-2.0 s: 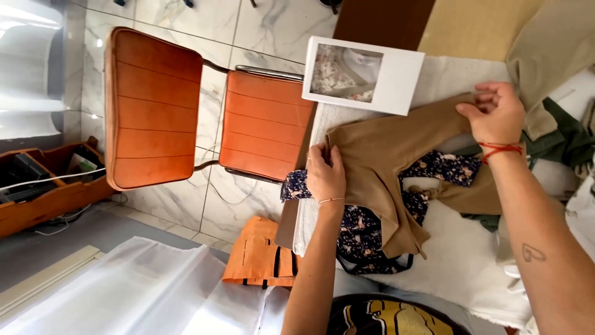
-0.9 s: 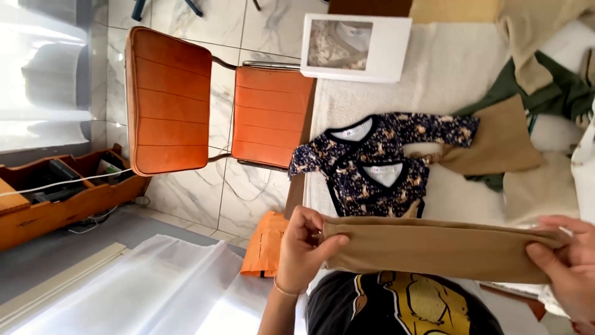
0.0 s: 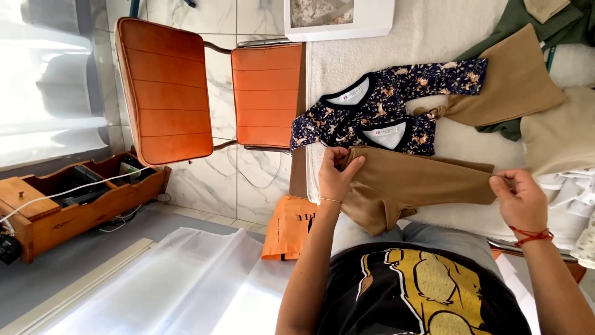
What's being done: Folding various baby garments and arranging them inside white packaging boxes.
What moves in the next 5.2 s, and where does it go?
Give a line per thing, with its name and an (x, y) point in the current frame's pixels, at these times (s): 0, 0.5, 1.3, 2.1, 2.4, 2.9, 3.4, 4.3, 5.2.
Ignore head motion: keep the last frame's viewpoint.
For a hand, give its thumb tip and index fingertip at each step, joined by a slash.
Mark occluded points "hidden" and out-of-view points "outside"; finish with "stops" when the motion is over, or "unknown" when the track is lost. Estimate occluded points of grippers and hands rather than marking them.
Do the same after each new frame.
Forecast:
tan baby pants: (402, 184) (400, 182) (399, 181) (427, 148) (415, 160) (418, 146) (411, 146) (439, 130) outside
left hand: (361, 159)/(348, 154) (349, 153)/(348, 156) (362, 155)/(345, 148) (361, 183)/(367, 197) (360, 197)/(371, 205) (412, 186)/(424, 157) (411, 186)/(419, 153) (408, 174)/(408, 167) outside
right hand: (494, 180)/(497, 177) (483, 168)/(490, 167) (474, 174)/(495, 169) (551, 195)/(547, 196) (496, 222)/(488, 224) (430, 178)/(434, 165) (427, 184)/(429, 161) (413, 175)/(408, 143) outside

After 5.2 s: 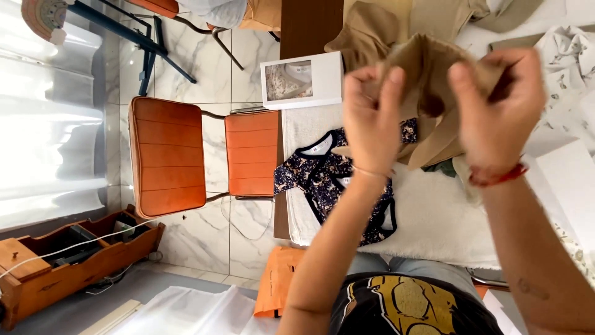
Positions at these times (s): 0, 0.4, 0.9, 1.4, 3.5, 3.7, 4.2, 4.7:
tan baby pants: hidden hidden (576, 180) (496, 212) outside outside (446, 225) (421, 230)
white windowed packaging box: (567, 186) (567, 186) (567, 186) (567, 186) (565, 181) (516, 190) (452, 198) (453, 218)
left hand: (399, 75)/(386, 75) (441, 131)/(439, 108) (470, 185)/(464, 157) (428, 213)/(432, 195) (502, 206)/(493, 158) (450, 220)/(441, 182) (396, 242)/(382, 196) (395, 249)/(382, 211)
right hand: (456, 66)/(484, 62) (436, 134)/(488, 70) (551, 165)/(491, 150) (473, 231)/(464, 219) outside (568, 234)/(539, 215) (442, 229)/(461, 204) (435, 256)/(447, 239)

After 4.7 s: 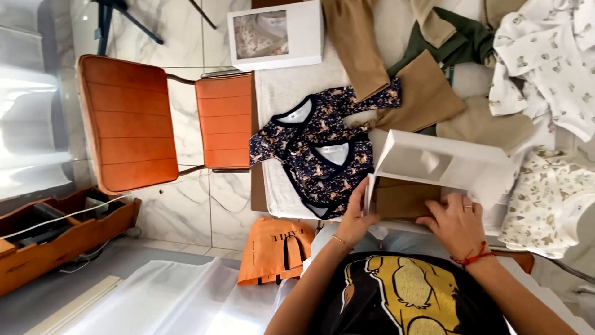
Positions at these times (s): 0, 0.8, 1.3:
tan knotted baby hat: (423, 95) (430, 90) (428, 221)
left hand: (378, 218)/(365, 180) (378, 218)/(387, 215) (420, 239)/(427, 218)
right hand: (417, 223)/(429, 206) (439, 103)/(448, 106) (449, 243)/(476, 231)

